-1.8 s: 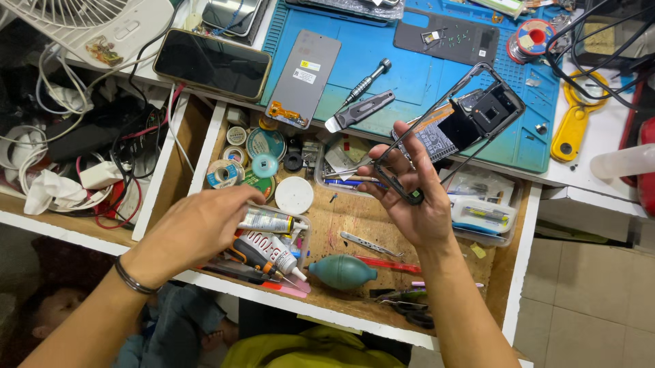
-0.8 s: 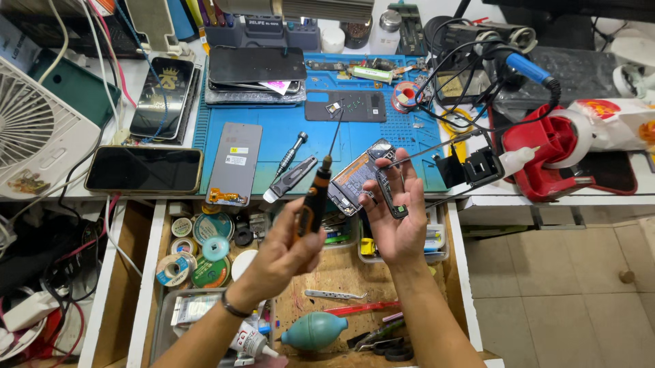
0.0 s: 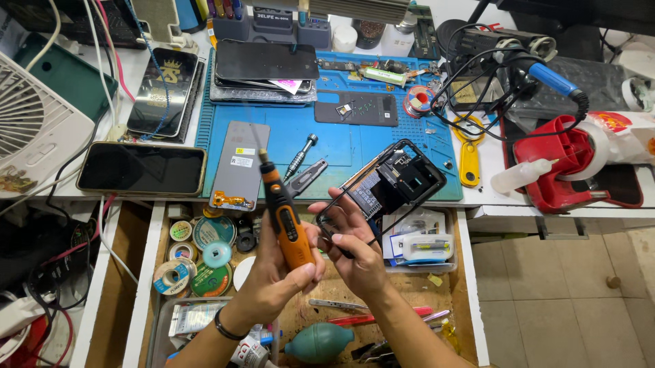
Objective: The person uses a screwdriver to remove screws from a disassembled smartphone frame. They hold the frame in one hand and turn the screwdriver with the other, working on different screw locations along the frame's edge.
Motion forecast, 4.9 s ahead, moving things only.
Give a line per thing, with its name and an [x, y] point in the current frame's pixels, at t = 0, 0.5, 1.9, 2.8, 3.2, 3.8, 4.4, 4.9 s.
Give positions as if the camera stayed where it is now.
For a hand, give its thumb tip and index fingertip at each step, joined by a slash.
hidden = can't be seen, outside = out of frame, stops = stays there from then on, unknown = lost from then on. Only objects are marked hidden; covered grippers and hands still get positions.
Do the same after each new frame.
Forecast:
black smartphone frame: [382, 194] [388, 195] [383, 208] [382, 208] [391, 213] [440, 331] [445, 319] [441, 305]
orange and black electric screwdriver: [288, 223] [288, 222] [281, 211] [287, 216] [326, 247] [366, 280] [372, 270] [366, 263]
opened phone body with exposed battery: [381, 186] [381, 186] [381, 186] [381, 186] [381, 186] [385, 178] [385, 173] [300, 74]
left hand: [314, 265]/[299, 207] [310, 275]/[284, 199] [305, 254]/[273, 186] [304, 265]/[280, 190] [298, 257]/[292, 194] [392, 217]/[400, 150] [374, 207]/[392, 133] [285, 117]/[289, 15]
right hand: [335, 237]/[330, 193] [343, 231]/[337, 189] [342, 245]/[320, 221] [341, 244]/[316, 222] [340, 252]/[314, 246] [359, 304]/[330, 293] [366, 287]/[338, 279] [363, 280]/[335, 274]

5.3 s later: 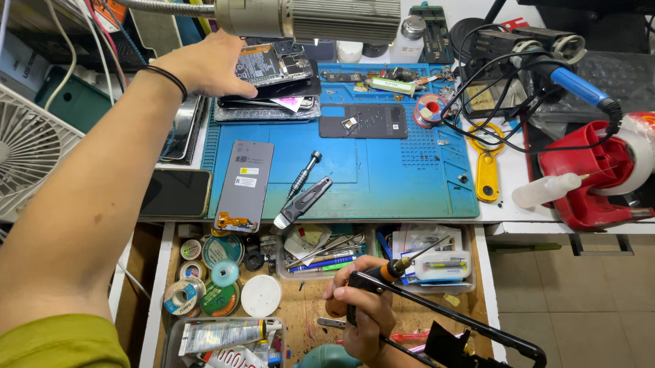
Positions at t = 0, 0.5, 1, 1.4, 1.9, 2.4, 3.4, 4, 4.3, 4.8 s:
black smartphone frame: [445, 332] [444, 323] [445, 309] [380, 218] [376, 219] [412, 225] [441, 212] [434, 207] [435, 205] [444, 204]
orange and black electric screwdriver: [368, 282] [369, 279] [368, 273] [331, 269] [325, 274] [347, 241] [310, 238] [303, 259] [324, 266] [322, 270]
opened phone body with exposed battery: [268, 64] [269, 76] [263, 77] stops
left hand: [257, 94]/[237, 62] [253, 106]/[246, 60] [260, 90]/[241, 60] [327, 234]/[344, 228] [321, 237]/[338, 227] [342, 268]/[333, 223] [329, 287]/[319, 236] [320, 268]/[326, 246] [339, 279]/[339, 243] [338, 274]/[344, 237]
right hand: [362, 300]/[337, 294] [366, 294]/[340, 289] [370, 286]/[342, 281] [339, 279]/[321, 287] [341, 266]/[322, 263] [364, 258]/[347, 249] [394, 220]/[397, 185] [392, 221]/[389, 186] [387, 223]/[388, 185] [393, 222]/[397, 184]

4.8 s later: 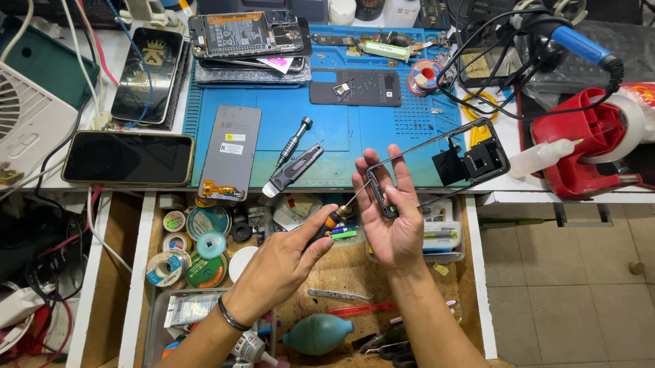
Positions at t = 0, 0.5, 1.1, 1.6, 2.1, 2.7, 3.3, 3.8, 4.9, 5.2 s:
black smartphone frame: [438, 169] [431, 168] [431, 169] [437, 171] [443, 173] [447, 187] [399, 232] [354, 233] [400, 227] [393, 231]
orange and black electric screwdriver: [312, 237] [309, 234] [308, 233] [317, 242] [321, 248] [317, 244] [288, 239] [249, 225] [283, 228] [282, 228]
left hand: [329, 240]/[335, 205] [327, 237]/[332, 200] [325, 237]/[330, 198] [332, 247]/[339, 210] [338, 255]/[346, 220] [342, 244]/[338, 233] [319, 223]/[303, 211] [282, 215]/[268, 186] [300, 230]/[307, 196] [299, 229]/[305, 197]
right hand: [385, 188]/[390, 149] [381, 189]/[384, 152] [383, 189]/[386, 151] [394, 182]/[394, 149] [402, 180]/[400, 149] [416, 186]/[412, 154] [343, 235]/[365, 179] [320, 246]/[322, 185] [410, 179]/[361, 161] [400, 183]/[349, 165]

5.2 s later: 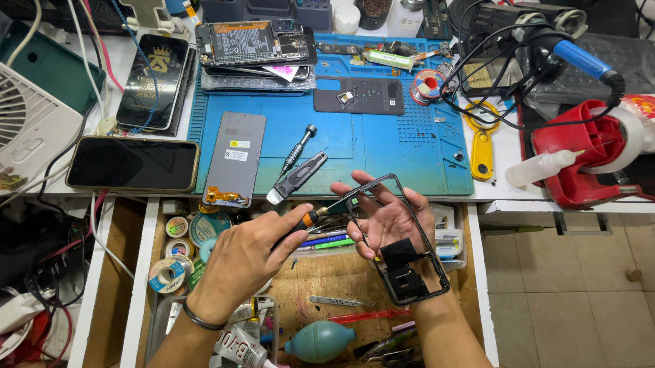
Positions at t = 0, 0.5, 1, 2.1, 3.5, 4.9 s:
black smartphone frame: [397, 239] [396, 242] [398, 240] [401, 237] [387, 252] [407, 240]
right hand: [404, 192]/[353, 173] [397, 192]/[347, 179] [411, 190]/[353, 173] [415, 191]/[366, 167] [378, 205]/[326, 199] [420, 189]/[374, 169]

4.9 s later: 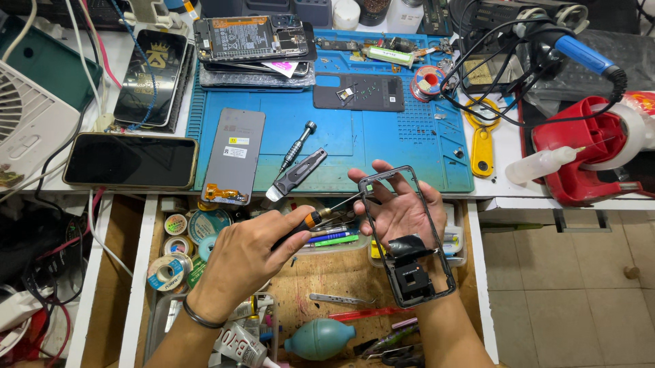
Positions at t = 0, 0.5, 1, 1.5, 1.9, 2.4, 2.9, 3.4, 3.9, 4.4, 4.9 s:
black smartphone frame: [407, 236] [406, 232] [406, 233] [406, 235] [405, 236] [401, 236] [402, 247] [392, 250] [390, 254] stops
right hand: [420, 185]/[374, 165] [421, 183]/[377, 165] [421, 184]/[376, 166] [419, 184]/[376, 167] [416, 186]/[372, 169] [416, 187]/[374, 168] [404, 191]/[364, 182] [386, 196]/[343, 182] [379, 201]/[335, 191] [373, 204]/[330, 196] [371, 207]/[326, 201]

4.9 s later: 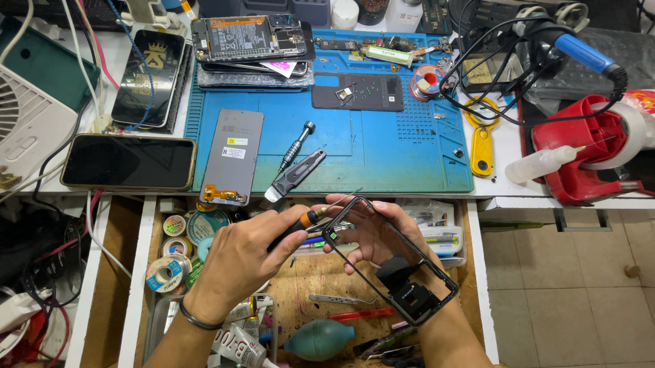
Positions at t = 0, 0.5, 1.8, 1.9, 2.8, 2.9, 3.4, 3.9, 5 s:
black smartphone frame: [390, 260] [369, 296] [398, 177] [421, 172] [430, 170] [430, 170] [431, 173] [429, 173] [420, 169]
orange and black electric screwdriver: [287, 234] [280, 240] [273, 223] [281, 224] [311, 242] [311, 241] [311, 241] [310, 240] [304, 239]
left hand: [302, 235]/[307, 206] [311, 249]/[303, 243] [296, 217]/[296, 205] [287, 219]/[294, 187] [324, 246]/[330, 211] [324, 245]/[328, 210] [325, 243]/[330, 210] [323, 240]/[330, 207] [319, 241]/[323, 208]
right hand: [370, 207]/[325, 201] [328, 254]/[301, 229] [363, 205]/[342, 172] [385, 190]/[367, 160] [379, 199]/[385, 157] [379, 200]/[386, 158] [378, 201]/[387, 158] [375, 201]/[383, 160] [372, 203]/[373, 162]

